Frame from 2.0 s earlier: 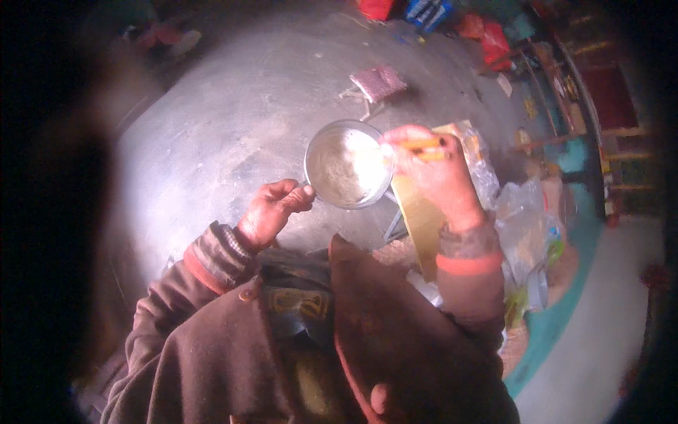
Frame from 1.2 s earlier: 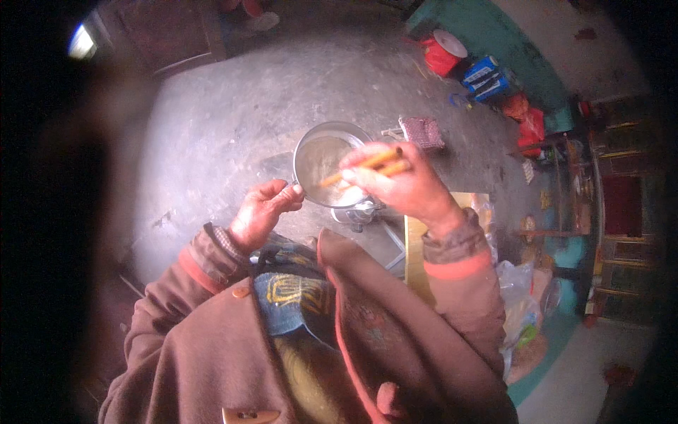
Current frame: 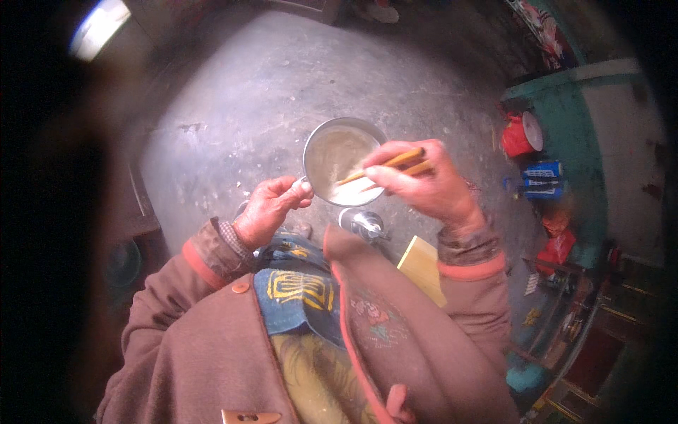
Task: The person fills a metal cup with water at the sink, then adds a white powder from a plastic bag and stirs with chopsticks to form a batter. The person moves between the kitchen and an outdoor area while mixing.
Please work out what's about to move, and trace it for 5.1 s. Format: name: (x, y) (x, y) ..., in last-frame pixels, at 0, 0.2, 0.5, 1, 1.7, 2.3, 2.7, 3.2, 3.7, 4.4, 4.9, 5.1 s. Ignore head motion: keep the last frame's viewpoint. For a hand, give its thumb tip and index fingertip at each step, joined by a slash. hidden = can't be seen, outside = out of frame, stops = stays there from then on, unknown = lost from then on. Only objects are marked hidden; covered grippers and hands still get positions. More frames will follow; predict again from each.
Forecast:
metal cup with handle: (345, 162) (344, 160) (337, 154) (339, 147) (370, 165) (370, 189) (371, 206) (403, 263) (421, 316) (424, 332) (421, 337) (419, 344)
pair of wooden chopsticks: (386, 170) (401, 144) (389, 122) (366, 110) (402, 221) (382, 249) (350, 235) (385, 258) (413, 313) (417, 330) (415, 336) (413, 342)
white plastic bag of powder: (352, 423) (352, 423) (352, 423) (352, 423) (352, 423) (352, 423) (352, 423) (352, 423) (345, 413) (333, 403) (338, 410) (338, 410)
left hand: (307, 186)/(315, 191) (301, 186)/(309, 191) (296, 181)/(298, 187) (294, 171)/(298, 176) (318, 168)/(316, 180) (322, 181)/(315, 192) (324, 197)/(317, 206) (366, 247)/(366, 246) (407, 308)/(403, 302) (415, 326)/(414, 317) (414, 331)/(415, 323) (414, 338)/(414, 330)
right hand: (368, 167)/(366, 165) (376, 147)/(374, 144) (377, 123)/(371, 117) (352, 110)/(352, 104) (395, 202)/(398, 195) (370, 223)/(378, 221) (352, 231)/(354, 227) (354, 373)/(361, 373) (334, 399)/(336, 396) (317, 375)/(312, 375) (322, 401)/(323, 400) (321, 400)/(322, 399)

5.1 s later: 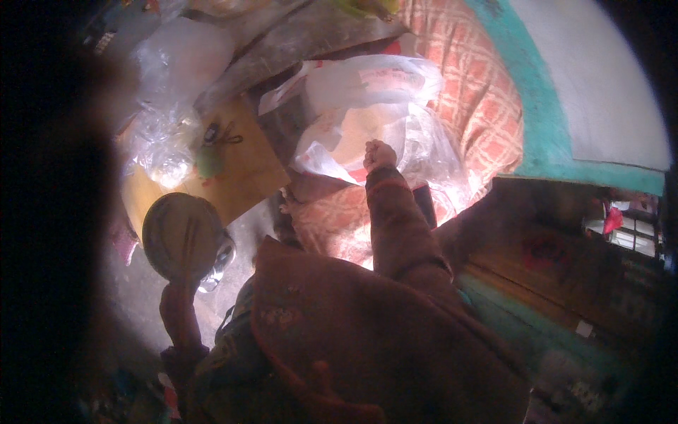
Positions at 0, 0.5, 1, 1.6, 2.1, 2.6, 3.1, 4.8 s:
metal cup with handle: (182, 236) (192, 232) (236, 219) (271, 220) (256, 211) (222, 224) (203, 244) (280, 182)
pair of wooden chopsticks: (189, 248) (194, 251) (234, 242) (256, 256) (243, 244) (224, 243) (210, 256) (266, 215)
long-handled ladle: hidden (371, 140) (360, 175) (288, 224) (384, 165) hidden hidden (327, 181)
left hand: (187, 284)/(185, 283) (191, 280)/(194, 273) (225, 265)/(223, 257) (247, 269)/(250, 254) (238, 260)/(239, 247) (220, 273)/(215, 264) (208, 290)/(211, 287) (256, 230)/(256, 218)
right hand: (373, 139)/(370, 142) (370, 162)/(370, 167) (376, 226)/(373, 224) (336, 288)/(331, 275) (390, 228)/(383, 225) (361, 135)/(359, 136) (355, 123)/(354, 125) (377, 266)/(375, 245)

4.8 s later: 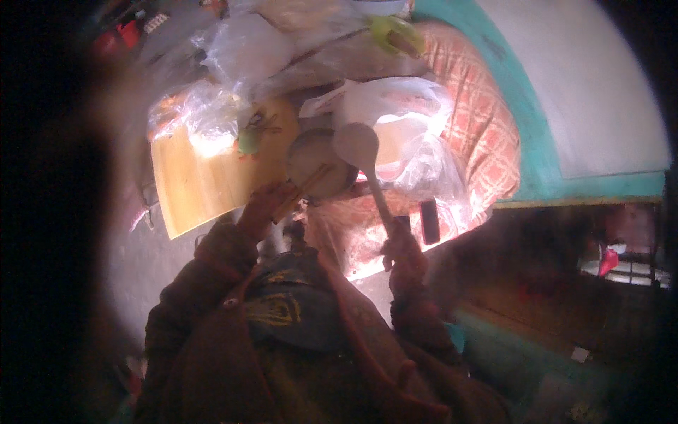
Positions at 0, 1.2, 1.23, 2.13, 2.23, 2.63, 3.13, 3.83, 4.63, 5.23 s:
metal cup with handle: (321, 165) (170, 381) (172, 392) outside outside outside outside outside outside outside
pair of wooden chopsticks: (303, 191) (168, 385) (173, 398) outside outside outside outside outside outside outside
left hand: (292, 201)/(293, 192) (194, 401)/(201, 393) (197, 412)/(204, 404) outside outside outside outside outside outside outside
right hand: (394, 240)/(394, 223) (174, 389)/(169, 391) (176, 400)/(173, 402) outside outside outside outside outside outside outside

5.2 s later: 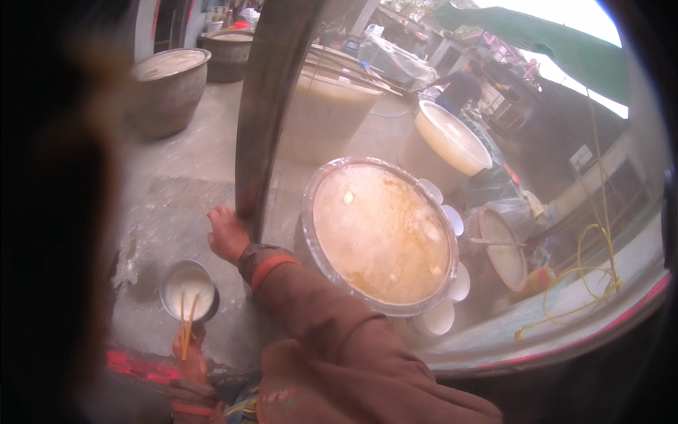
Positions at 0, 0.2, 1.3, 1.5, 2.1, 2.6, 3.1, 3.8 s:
metal cup with handle: (190, 291) (179, 259) (180, 127) (187, 114) (197, 80) (200, 66) (216, 58) (227, 46)
pair of wooden chopsticks: (186, 323) (174, 287) (153, 150) (168, 111) (200, 61) (215, 50) (228, 43) (233, 35)
dark-framed glass door: (413, 201) (415, 185) hidden hidden hidden hidden hidden hidden
left hand: (188, 327)/(192, 331) (175, 292)/(179, 297) (157, 145)/(161, 145) (169, 127)/(172, 129) (186, 87)/(187, 92) (191, 71)/(189, 76) (208, 61)/(207, 65) (221, 49)/(221, 52)
right hand: (213, 234)/(210, 218) (220, 228)/(219, 208) (152, 142)/(153, 124) (172, 112)/(173, 103) (191, 64)/(193, 63) (213, 48)/(214, 51) (227, 40)/(228, 43) (228, 36)/(228, 36)

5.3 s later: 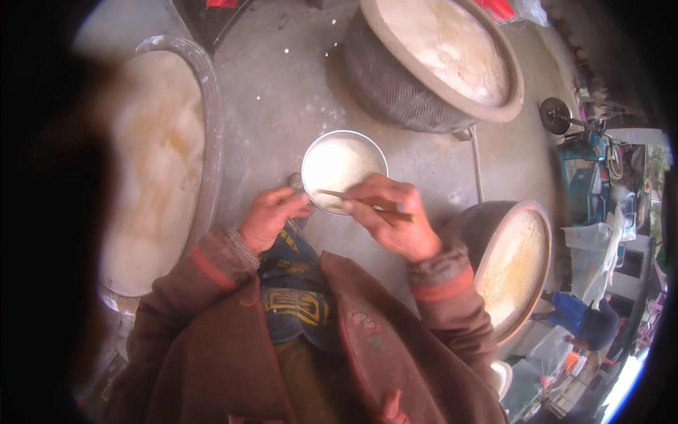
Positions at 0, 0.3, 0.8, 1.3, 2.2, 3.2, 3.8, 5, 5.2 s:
metal cup with handle: (344, 171) (346, 85) (315, 4) outside outside outside outside stops
pair of wooden chopsticks: (369, 206) (368, 91) outside outside outside outside hidden hidden hidden
door with red paper decoration: (217, 16) (217, 16) (217, 16) (217, 16) (217, 16) outside outside hidden hidden
left hand: (303, 197)/(309, 203) (308, 109)/(314, 118) (294, 21)/(299, 30) outside outside outside outside stops
right hand: (361, 194)/(360, 193) (360, 89)/(357, 84) outside outside outside outside outside unknown

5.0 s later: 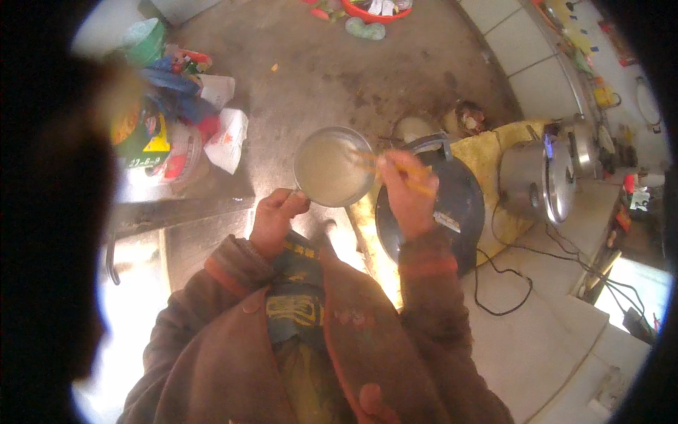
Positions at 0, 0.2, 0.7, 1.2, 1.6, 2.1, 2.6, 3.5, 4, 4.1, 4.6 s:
metal cup with handle: (334, 166) (351, 139) (342, 45) (366, 14) outside outside (498, 1) (553, 30) (565, 33) (565, 32) (568, 37)
pair of wooden chopsticks: (394, 173) (381, 163) (365, 45) outside outside outside outside (566, 36) (572, 30) (575, 34) (576, 35)
left hand: (299, 194)/(307, 201) (314, 161)/(320, 171) (305, 53)/(306, 64) (332, 16)/(335, 25) outside outside outside (544, 20)/(542, 22) (555, 23)/(553, 25) (556, 23)/(554, 25) (561, 29)/(559, 30)
right hand: (378, 162)/(380, 159) (358, 156)/(359, 149) (346, 36)/(348, 31) outside outside outside outside (564, 35)/(565, 34) (570, 29)/(571, 28) (573, 33)/(574, 33) (575, 32)/(575, 33)

